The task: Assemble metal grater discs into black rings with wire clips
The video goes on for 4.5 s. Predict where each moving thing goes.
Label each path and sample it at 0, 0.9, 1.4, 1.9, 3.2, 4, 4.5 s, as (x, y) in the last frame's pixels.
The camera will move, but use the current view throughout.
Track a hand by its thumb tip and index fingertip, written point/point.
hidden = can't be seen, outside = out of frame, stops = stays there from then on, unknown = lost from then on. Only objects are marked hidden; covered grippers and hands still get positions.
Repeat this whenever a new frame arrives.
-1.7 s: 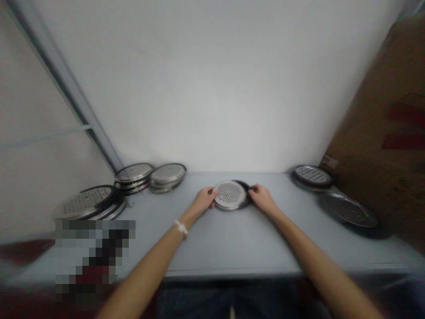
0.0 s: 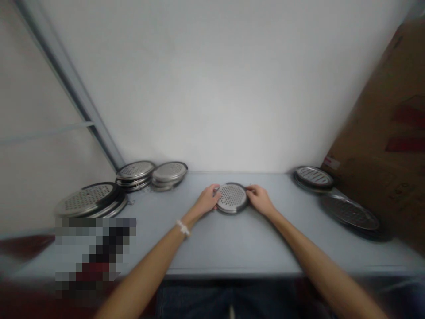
left hand: (221, 194)/(221, 187) (217, 192)/(218, 192) (216, 191)/(218, 194) (221, 188)/(217, 203) (234, 196)/(234, 191) (229, 204)/(232, 206) (227, 205)/(231, 208)
right hand: (248, 191)/(242, 190) (247, 192)/(242, 193) (245, 193)/(240, 182) (245, 184)/(247, 192) (238, 195)/(237, 192) (239, 205)/(235, 208) (239, 206)/(236, 210)

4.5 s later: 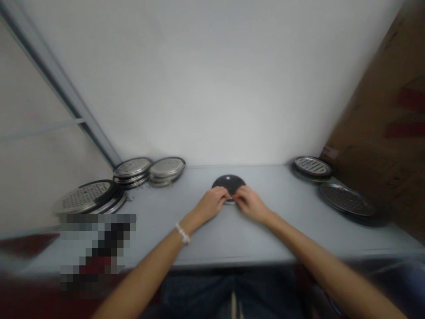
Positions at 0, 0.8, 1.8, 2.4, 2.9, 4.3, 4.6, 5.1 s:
right hand: (237, 198)/(235, 203) (237, 199)/(235, 203) (237, 200)/(234, 203) (237, 195)/(234, 197) (236, 197)/(229, 195) (236, 196)/(232, 197) stops

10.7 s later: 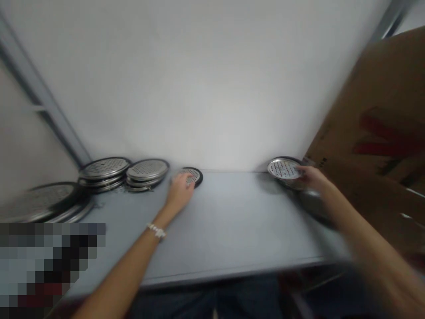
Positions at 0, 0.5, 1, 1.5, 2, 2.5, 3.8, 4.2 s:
thin perforated metal disc: (284, 168) (218, 216) (216, 212) (226, 192) (246, 183) (238, 182) (236, 187) (219, 194)
shallow plain metal dish: (284, 170) (218, 218) (216, 213) (227, 193) (246, 184) (239, 182) (236, 187) (219, 195)
rimmed metal grater plate: hidden hidden hidden (214, 203) (220, 199) (225, 203) (238, 235) (238, 235)
black round base: (290, 174) (209, 205) (207, 206) (205, 201) (209, 200) (204, 199) (181, 210) (179, 210)
left hand: (192, 181)/(193, 176) (203, 188)/(203, 191) (203, 193)/(202, 194) (194, 191)/(196, 185) (196, 193)/(200, 191) (196, 194)/(208, 192) (187, 193)/(196, 192) (200, 192)/(203, 193)
right hand: (294, 168)/(293, 168) (218, 197)/(218, 198) (226, 197)/(228, 198) (240, 183)/(240, 186) (259, 179)/(258, 179) (237, 185)/(236, 185) (240, 192)/(239, 189) (234, 193)/(232, 189)

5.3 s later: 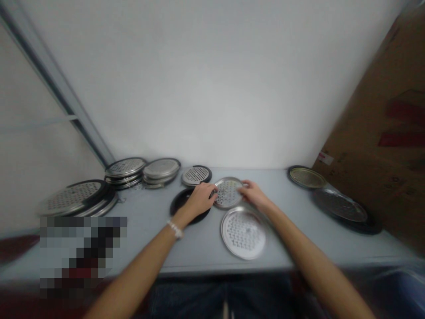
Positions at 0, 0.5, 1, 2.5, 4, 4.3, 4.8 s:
thin perforated metal disc: (228, 192) (227, 190) (226, 187) (225, 186) (222, 180) (219, 179) (224, 186)
shallow plain metal dish: (228, 193) (227, 191) (226, 187) (225, 186) (242, 177) (241, 175) (246, 182)
left hand: (217, 194)/(219, 192) (214, 189)/(217, 187) (210, 187)/(215, 182) (213, 183)/(213, 183) (210, 178)/(209, 179) (210, 177)/(206, 178) (214, 181)/(210, 182)
right hand: (237, 189)/(237, 185) (238, 184)/(237, 182) (239, 182)/(237, 179) (241, 184)/(236, 175) (253, 173)/(252, 171) (255, 174)/(254, 172) (257, 181)/(259, 178)

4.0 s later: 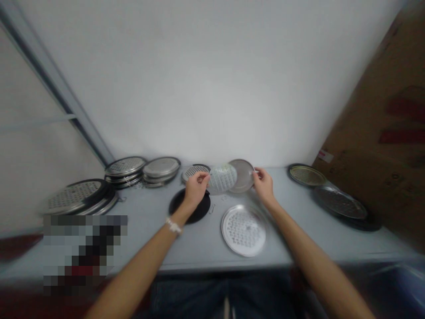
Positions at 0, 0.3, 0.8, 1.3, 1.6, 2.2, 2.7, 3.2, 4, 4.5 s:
thin perforated metal disc: (222, 178) (219, 177) (224, 184) (231, 187) (267, 190) (277, 196) stops
rimmed metal grater plate: (243, 230) (243, 230) (243, 230) (243, 230) (243, 230) (243, 230) (244, 229) (225, 225) stops
left hand: (210, 177)/(209, 177) (210, 175)/(206, 177) (214, 179)/(210, 180) (219, 184)/(217, 185) (223, 191)/(226, 193) (216, 209)/(213, 204) (213, 202)/(212, 204) (216, 200)/(214, 198) (221, 200)/(218, 201) (222, 198)/(216, 202)
right hand: (253, 171)/(252, 169) (255, 172)/(254, 170) (257, 179)/(259, 176) (241, 180)/(239, 182) (273, 177)/(268, 178) (232, 197)/(229, 197) (235, 210)/(236, 208) (230, 197)/(227, 198) (231, 191)/(236, 199) (244, 184)/(243, 185)

